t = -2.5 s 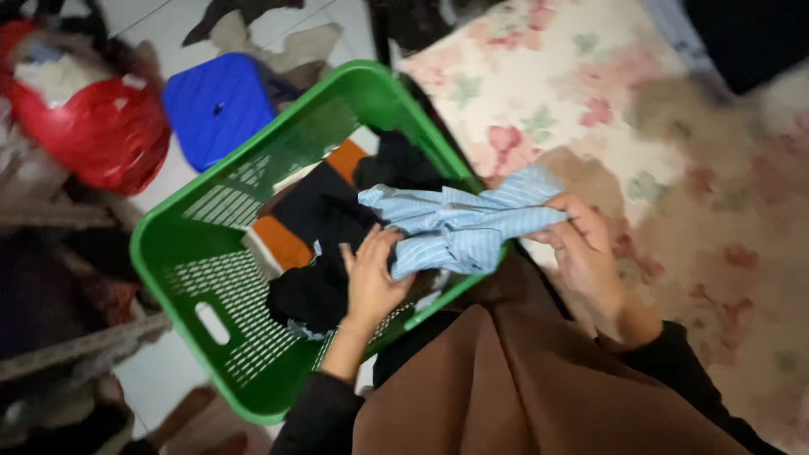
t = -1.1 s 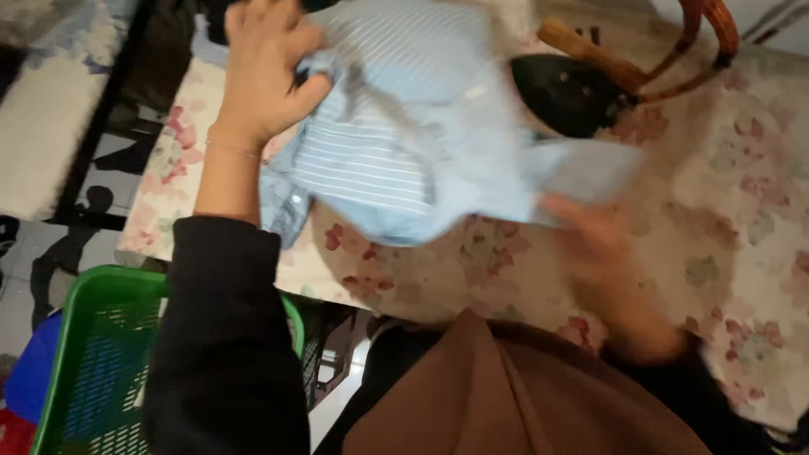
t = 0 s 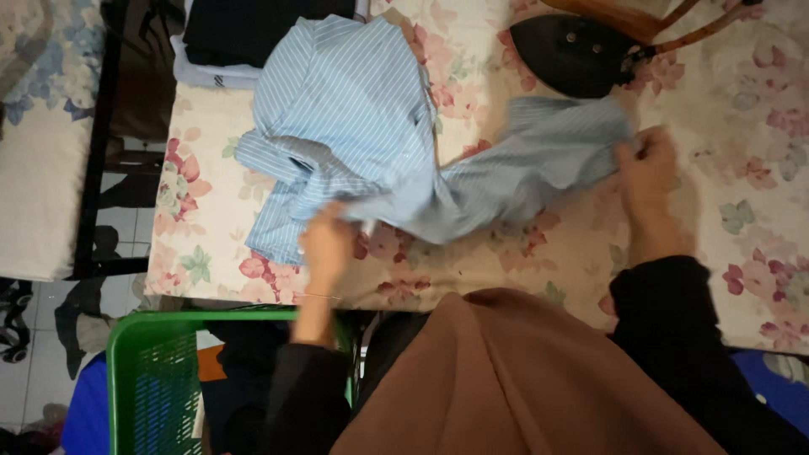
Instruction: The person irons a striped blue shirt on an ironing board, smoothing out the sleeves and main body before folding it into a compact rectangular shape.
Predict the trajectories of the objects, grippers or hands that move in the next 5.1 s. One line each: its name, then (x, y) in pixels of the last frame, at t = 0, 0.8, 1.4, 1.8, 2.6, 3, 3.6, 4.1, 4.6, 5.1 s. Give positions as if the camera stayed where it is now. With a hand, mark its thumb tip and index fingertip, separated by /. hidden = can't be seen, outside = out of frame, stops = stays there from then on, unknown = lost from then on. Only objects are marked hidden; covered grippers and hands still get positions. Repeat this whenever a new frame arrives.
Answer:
blue striped shirt: (360, 145) (345, 151) (331, 85) (302, 90) (351, 141) (351, 101) outside (358, 66) (377, 117) (372, 122)
left hand: (338, 234)/(344, 213) (324, 252)/(323, 278) (212, 26)/(211, 51) (184, 100)/(192, 99) (321, 198)/(308, 204) (285, 104)/(283, 107) outside (242, 133)/(244, 120) (312, 206)/(296, 208) (426, 177)/(432, 154)
right hand: (622, 149)/(634, 154) (559, 234)/(589, 216) (636, 137)/(632, 119) (672, 135)/(666, 137) (616, 187)/(634, 173) (609, 180)/(625, 175) (624, 100)/(656, 87) (674, 120)/(708, 107) (645, 189)/(664, 183) (653, 195)/(654, 198)

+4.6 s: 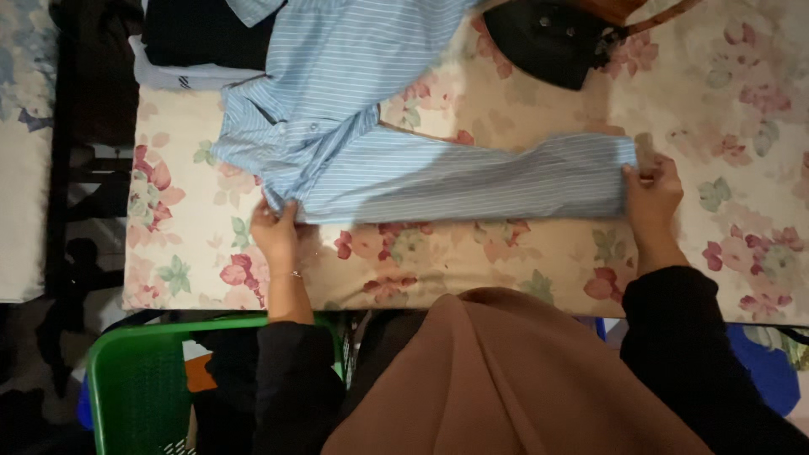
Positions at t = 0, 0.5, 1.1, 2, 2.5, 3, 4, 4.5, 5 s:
blue striped shirt: (354, 107) (349, 112) (359, 105) (363, 92) (361, 90) (351, 93) (350, 104) (346, 115) (333, 118)
black iron with wooden handle: (550, 35) (550, 35) (550, 35) (550, 35) (550, 35) (552, 27) (611, 206) (489, 208) (359, 212)
left hand: (292, 203)/(276, 205) (407, 166)/(412, 143) (428, 175)/(408, 131) (429, 177)/(411, 133) (414, 177)/(402, 142) (309, 244)/(292, 245) (285, 220)/(283, 228) (283, 222)/(280, 227) (269, 232)/(273, 238)
right hand: (627, 168)/(646, 160) (636, 173)/(637, 176) (631, 216)/(641, 202) (603, 167)/(611, 149) (574, 139)/(583, 101) (554, 16)/(567, 0) (635, 220)/(633, 184) (501, 223)/(489, 196) (361, 219)/(352, 201)

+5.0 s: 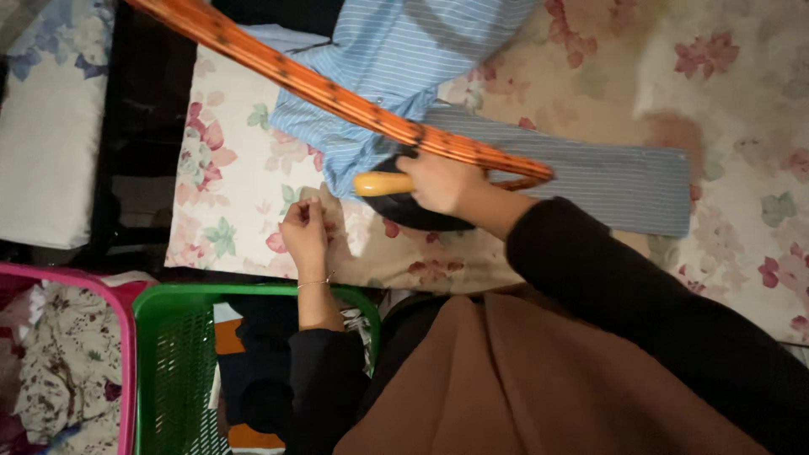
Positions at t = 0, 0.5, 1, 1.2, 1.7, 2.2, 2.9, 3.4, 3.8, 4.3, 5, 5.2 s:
blue striped shirt: (411, 95) (411, 95) (399, 85) (406, 85) (411, 79) (421, 81) (452, 88) (480, 171) (403, 242) (439, 209) stops
black iron with wooden handle: (417, 192) (443, 158) (513, 168) (565, 172) (636, 212) (719, 210) (783, 148) stops
left hand: (318, 205)/(320, 211) (305, 207)/(310, 214) (343, 196)/(329, 205) (340, 198)/(328, 203) (334, 198)/(330, 205) (331, 199)/(330, 206) (410, 190)/(384, 162) (446, 354)/(426, 331) (182, 237)/(152, 209) (282, 138)/(257, 94) (393, 189)/(390, 171) (394, 196)/(397, 177)
right hand: (416, 200)/(410, 181) (445, 160)/(444, 136) (523, 168)/(525, 144) (581, 174)/(588, 146) (660, 218)/(668, 190) (752, 217)/(758, 203) (610, 101)/(622, 59) (485, 140)/(469, 131) (557, 248)/(560, 217) (477, 296)/(467, 281) (687, 129)/(688, 131) (613, 168)/(616, 149)

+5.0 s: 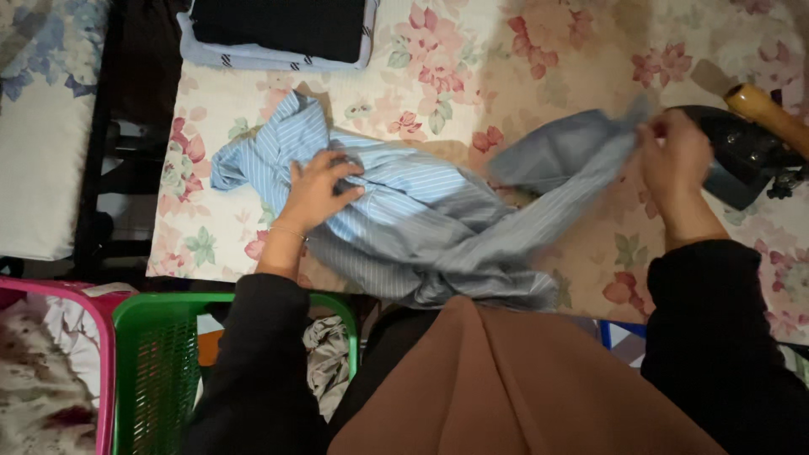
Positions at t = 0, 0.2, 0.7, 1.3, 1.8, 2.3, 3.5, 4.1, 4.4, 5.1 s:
blue striped shirt: (411, 215) (413, 215) (405, 219) (380, 205) (316, 223) (308, 211) (371, 185) (370, 201) (377, 195) (377, 172)
left hand: (365, 197)/(363, 181) (367, 203)/(369, 186) (314, 158)/(323, 155) (207, 167)/(207, 161) (10, 220)/outside unknown
right hand: (641, 135)/(644, 137) (575, 173)/(575, 155) (447, 242)/(448, 231) (521, 190)/(546, 183) (550, 212)/(555, 197) (611, 213)/(602, 212) (626, 180)/(642, 202) (625, 212)/(634, 206) (620, 191)/(636, 195) (665, 164)/(685, 164)

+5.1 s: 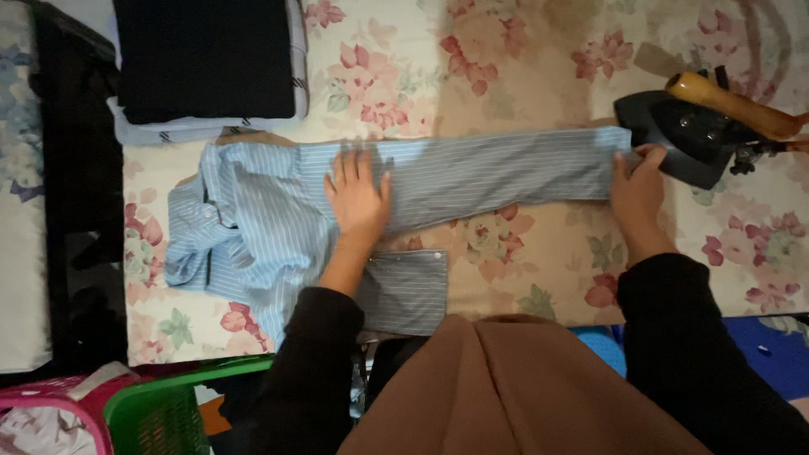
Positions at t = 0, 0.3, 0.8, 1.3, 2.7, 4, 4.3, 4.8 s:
blue striped shirt: (335, 221) (328, 221) (329, 221) (330, 224) (326, 229) (316, 226) (317, 220) (319, 219)
black iron with wooden handle: (683, 131) (683, 131) (685, 132) (639, 139) (425, 217) (474, 178) (599, 169) (682, 139)
left hand: (387, 181)/(364, 154) (392, 194)/(354, 161) (392, 193)/(354, 159) (393, 191)/(355, 159) (288, 163)/(284, 145) (279, 178)/(271, 158) (281, 177)/(266, 156) (278, 174)/(265, 150)
right hand: (621, 159)/(641, 156) (629, 176)/(639, 156) (692, 120)/(726, 99) (671, 141)/(667, 120) (442, 220)/(434, 191) (481, 181)/(483, 144) (622, 163)/(628, 145) (698, 117)/(728, 106)

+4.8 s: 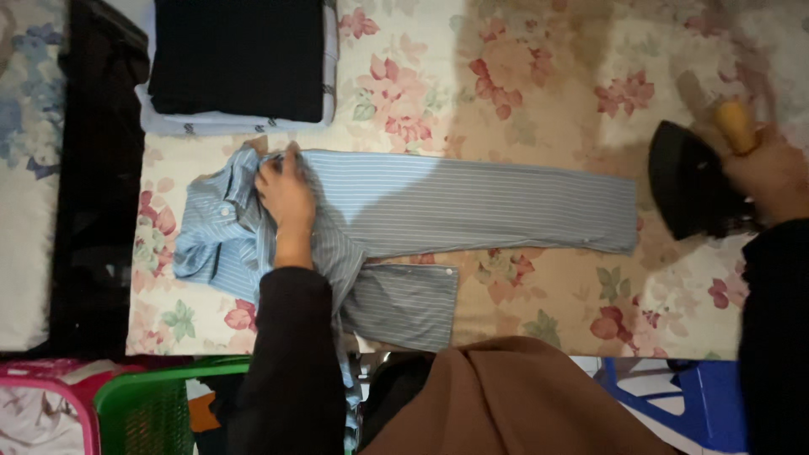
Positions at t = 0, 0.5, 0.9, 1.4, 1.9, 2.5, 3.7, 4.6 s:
blue striped shirt: (335, 221) (348, 223) (398, 236) (530, 207) (797, 151) (492, 189) (428, 208) (432, 213)
black iron with wooden handle: (702, 177) (705, 158) stops
left hand: (301, 172)/(291, 148) (434, 188)/(443, 176) (355, 192)/(343, 156) (478, 134)/(483, 103) (655, 29)/(718, 11) (288, 162)/(279, 143) (317, 279)/(275, 274) (303, 321)/(291, 298)
right hand: (719, 157)/(748, 149) (473, 217)/(476, 160) (489, 221)/(488, 199) (708, 197)/(712, 188) unknown

